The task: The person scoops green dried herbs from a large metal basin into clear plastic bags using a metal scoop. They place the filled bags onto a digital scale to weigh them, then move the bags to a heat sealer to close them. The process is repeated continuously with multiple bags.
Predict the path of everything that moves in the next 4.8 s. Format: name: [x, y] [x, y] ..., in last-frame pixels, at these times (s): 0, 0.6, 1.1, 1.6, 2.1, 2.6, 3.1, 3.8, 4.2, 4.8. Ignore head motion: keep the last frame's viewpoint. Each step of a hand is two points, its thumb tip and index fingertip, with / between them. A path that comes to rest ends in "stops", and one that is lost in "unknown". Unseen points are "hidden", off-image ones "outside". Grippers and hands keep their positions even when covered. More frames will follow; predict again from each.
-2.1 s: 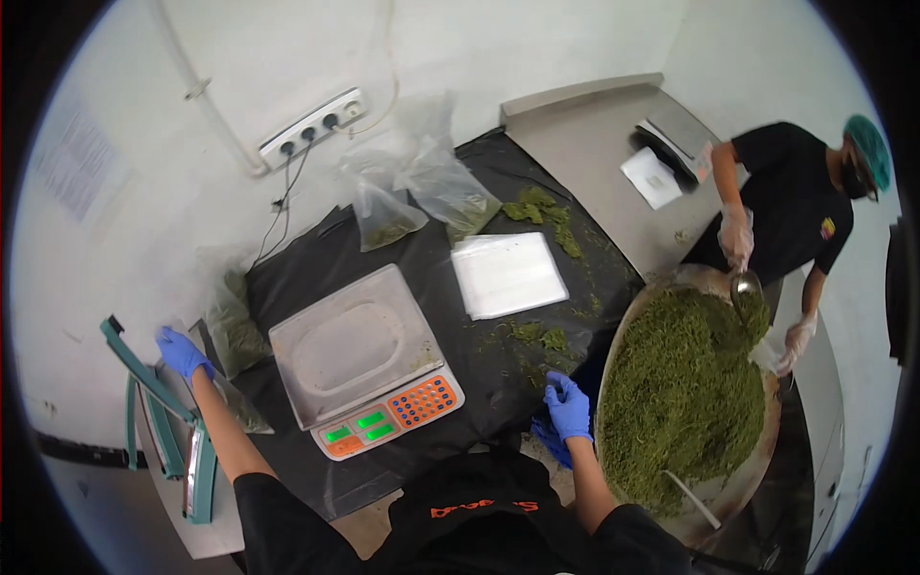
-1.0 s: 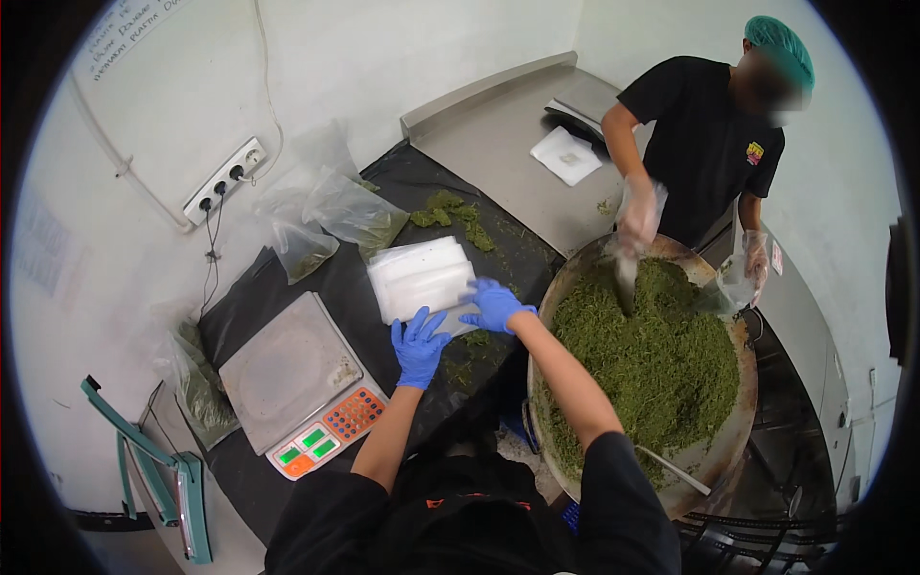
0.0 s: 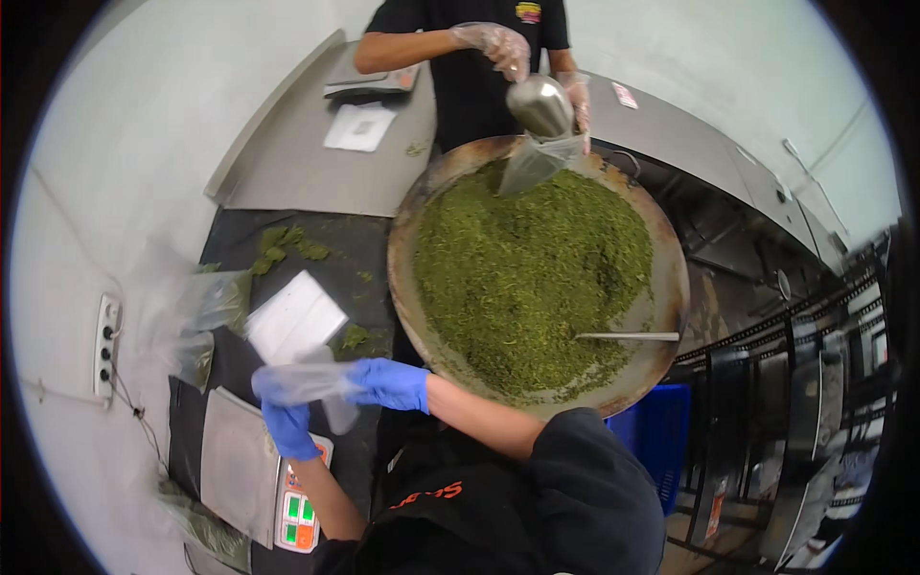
clear plastic bag: [309, 385] [417, 347] [413, 341] [378, 356] [357, 377] [361, 380] [387, 343] [428, 307] [491, 271] [498, 290]
long-handled metal scoop: [604, 336] [604, 336] [614, 336] [643, 305] [627, 294] [614, 304] [648, 282] [626, 336] [647, 292] [624, 259]
left hand: [282, 387]/[296, 379] [423, 380]/[432, 374] [369, 359]/[384, 328] [371, 365]/[359, 348] [351, 371]/[326, 349] [357, 366]/[326, 340] [389, 338]/[352, 303] [441, 318]/[401, 257] [505, 289]/[478, 225] [516, 294]/[511, 229]
right hand: [359, 360]/[350, 358] [445, 350]/[428, 342] [593, 319]/[595, 328] [647, 299]/[648, 305] [626, 280]/[629, 289] [615, 293]/[615, 297] [657, 269]/[666, 285] [622, 318]/[629, 331] [660, 274]/[665, 295] [628, 245]/[638, 254]

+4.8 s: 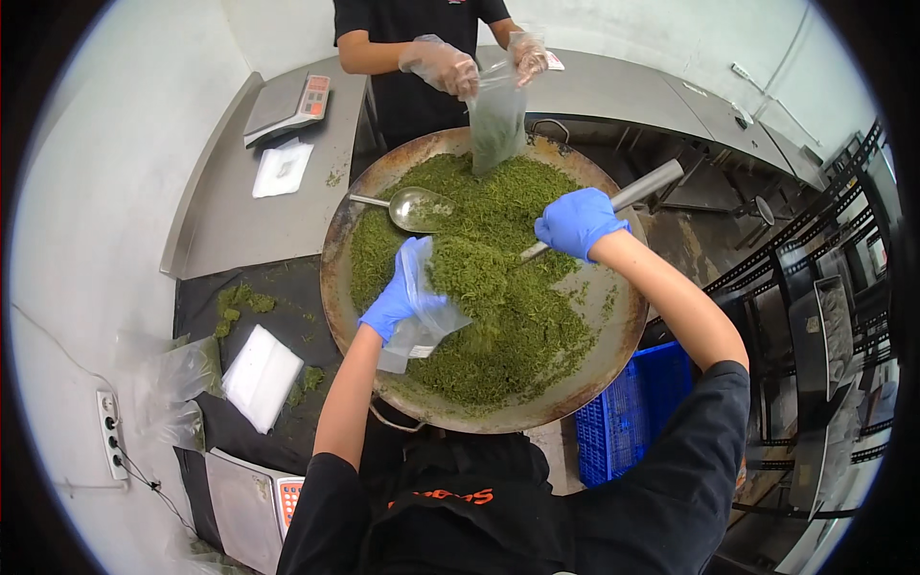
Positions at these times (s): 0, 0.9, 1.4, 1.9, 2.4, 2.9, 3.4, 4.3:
clear plastic bag: [427, 305] [427, 295] [382, 285] [415, 282] [407, 274] [375, 284] [406, 287] [415, 302]
long-handled metal scoop: [553, 240] [597, 206] [534, 265] [584, 193] [576, 158] [541, 258] [572, 196] [554, 304]
left hand: [447, 304]/[426, 239] [431, 313]/[410, 243] [399, 309]/[357, 242] [442, 299]/[405, 232] [434, 289]/[396, 232] [395, 310]/[352, 250] [434, 305]/[392, 241] [432, 318]/[409, 252]
right hand: [546, 228]/[563, 233] [595, 198]/[603, 199] [534, 254]/[546, 268] [593, 173]/[614, 189] [569, 140]/[582, 151] [546, 252]/[552, 258] [596, 164]/[628, 185] [447, 251]/[443, 281]

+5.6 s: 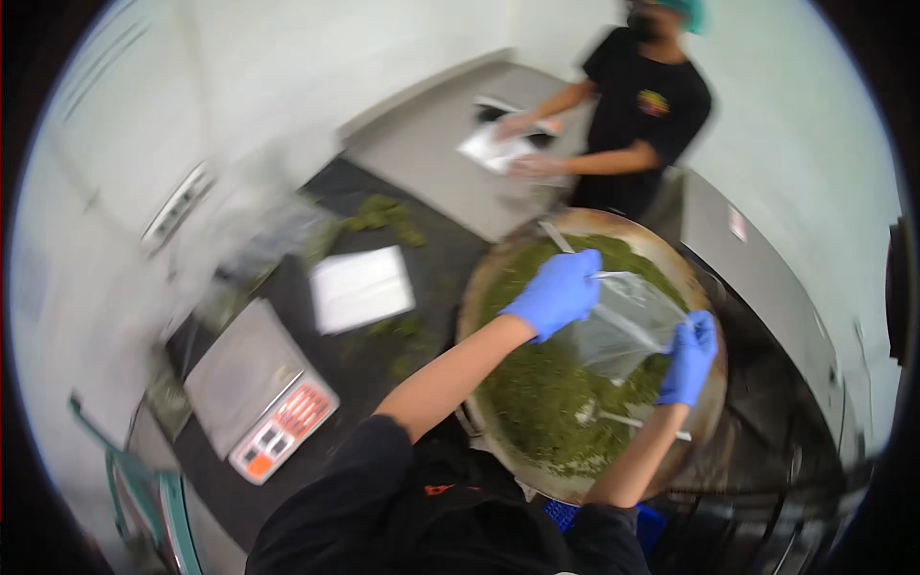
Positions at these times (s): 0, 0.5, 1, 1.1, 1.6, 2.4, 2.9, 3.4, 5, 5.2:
clear plastic bag: [627, 325] [190, 334] [227, 386] [227, 391] [227, 391] [252, 376] [247, 384] [179, 557] stops
left hand: [591, 278]/[589, 280] [265, 325]/[258, 323] [309, 369]/[293, 369] [318, 404]/[302, 403] [225, 456]/[202, 453] [239, 425]/[197, 380] [207, 484]/[153, 473] [215, 490]/[162, 478] [190, 307]/[164, 290] [176, 279]/[177, 275]
right hand: [679, 326]/[685, 327] [333, 210]/[342, 205] [291, 295]/[299, 274] [327, 289]/[336, 280] [340, 293]/[339, 299] [273, 374]/[261, 369] [284, 353]/[268, 351] [384, 336]/[362, 319] [565, 376]/[577, 377] [555, 377]/[573, 369]

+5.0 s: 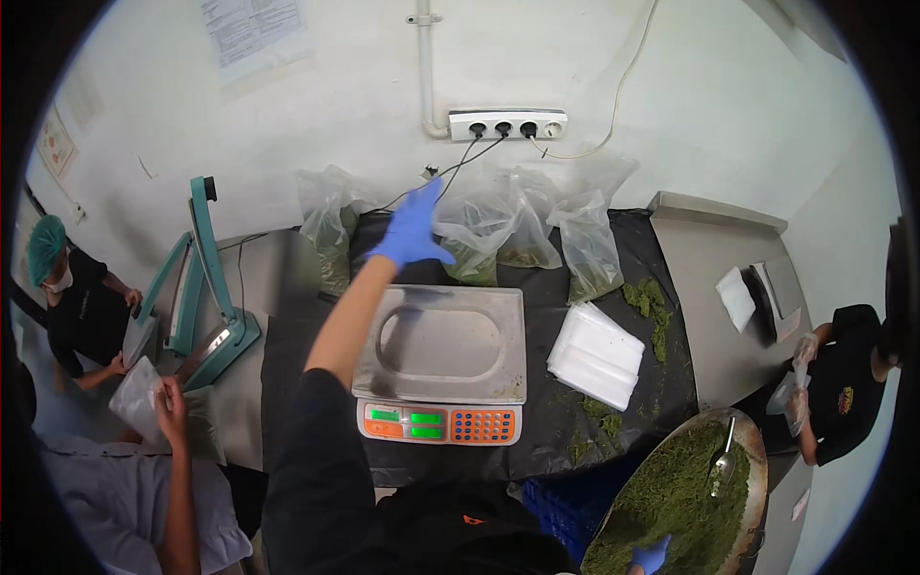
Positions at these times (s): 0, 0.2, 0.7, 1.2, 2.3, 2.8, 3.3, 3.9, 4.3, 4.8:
clear plastic bag: hidden hidden hidden hidden [577, 406] [585, 402] [601, 422] [592, 433] [579, 504] [617, 499]
clear bag of green herbs: [470, 244] [459, 232] [313, 242] [329, 282] stops
left hand: [435, 227]/[417, 183] [446, 189]/[444, 183] [282, 174]/[288, 178] [561, 300]/[563, 296] [576, 424]/[576, 419] [574, 396]/[578, 393] [566, 401]/[574, 402] [543, 435]/[548, 427] [550, 500]/[554, 496] [611, 528]/[615, 526]
right hand: [653, 531]/[654, 536] [653, 530]/[664, 532] [662, 498]/[675, 492] [658, 564]/[639, 570] [590, 408]/[589, 404] [594, 408]/[596, 409] [579, 431]/[600, 417] [634, 447]/[639, 443] [629, 498]/[621, 481] [617, 510]/[620, 499]

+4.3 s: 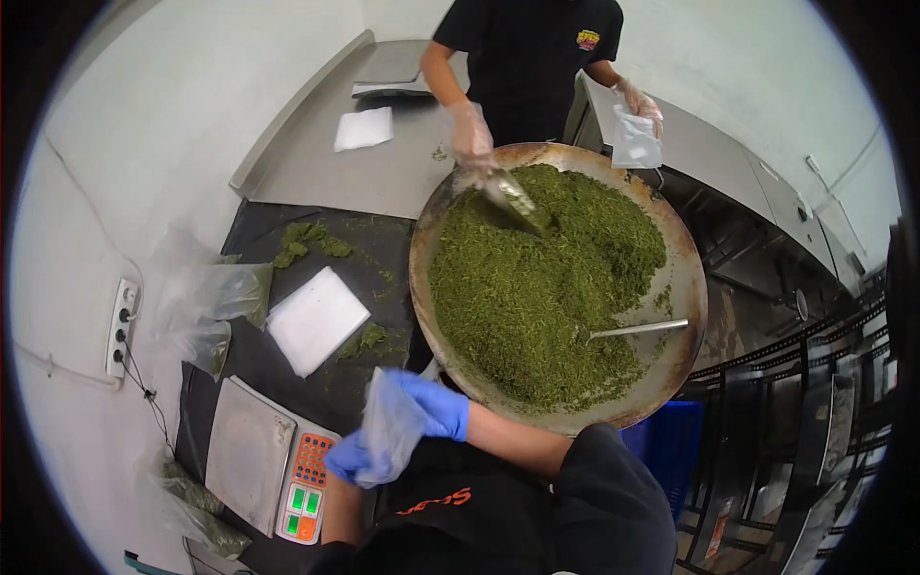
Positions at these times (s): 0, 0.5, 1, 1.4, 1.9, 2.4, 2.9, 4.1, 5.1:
clear plastic bag: [388, 427] [423, 376] [402, 368] [396, 365] [383, 358] [370, 368] [386, 351] [542, 283] [502, 257]
long-handled metal scoop: [621, 331] [621, 331] [624, 340] [659, 320] [677, 299] [625, 293] [628, 333] [651, 257] [627, 339]
left hand: [379, 448]/[385, 437] [448, 399]/[461, 386] [394, 387]/[385, 353] [396, 369]/[373, 336] [376, 349]/[348, 321] [356, 353]/[341, 331] [405, 361]/[351, 314] [563, 297]/[553, 225] [512, 277]/[491, 220]
right hand: [397, 382]/[374, 383] [450, 373]/[432, 369] [611, 332]/[617, 339] [655, 312]/[656, 318] [673, 290]/[674, 295] [616, 282]/[619, 290] [619, 326]/[625, 337] [637, 263]/[642, 264] [620, 330]/[624, 343]

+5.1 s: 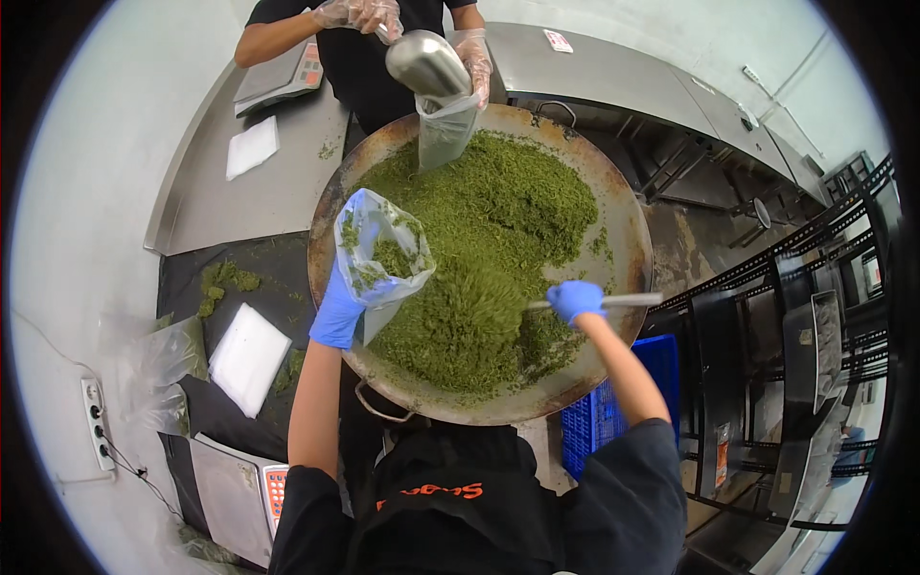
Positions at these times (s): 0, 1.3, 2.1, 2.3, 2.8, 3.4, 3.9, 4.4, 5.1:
clear plastic bag: [382, 259] [441, 275] [452, 267] [451, 276] [467, 276] [501, 249] [365, 284] [209, 522] [240, 508]
long-handled metal scoop: [561, 303] [581, 166] [540, 317] [541, 332] [541, 332] [541, 332] [541, 332] hidden hidden
left hand: [396, 279]/[362, 221] [463, 278]/[431, 209] [460, 293]/[435, 211] [458, 309]/[438, 224] [466, 286]/[473, 227] [470, 240]/[469, 217] [301, 308]/[293, 307] [183, 511]/[190, 517] [328, 498]/[332, 499]
right hand: [553, 293]/[562, 304] [565, 136]/[586, 141] [527, 311]/[534, 314] [531, 302]/[542, 303] [496, 225]/[494, 241] [538, 205]/[539, 213] [399, 210]/[423, 220] [158, 468]/[155, 449] [440, 266]/[444, 261]

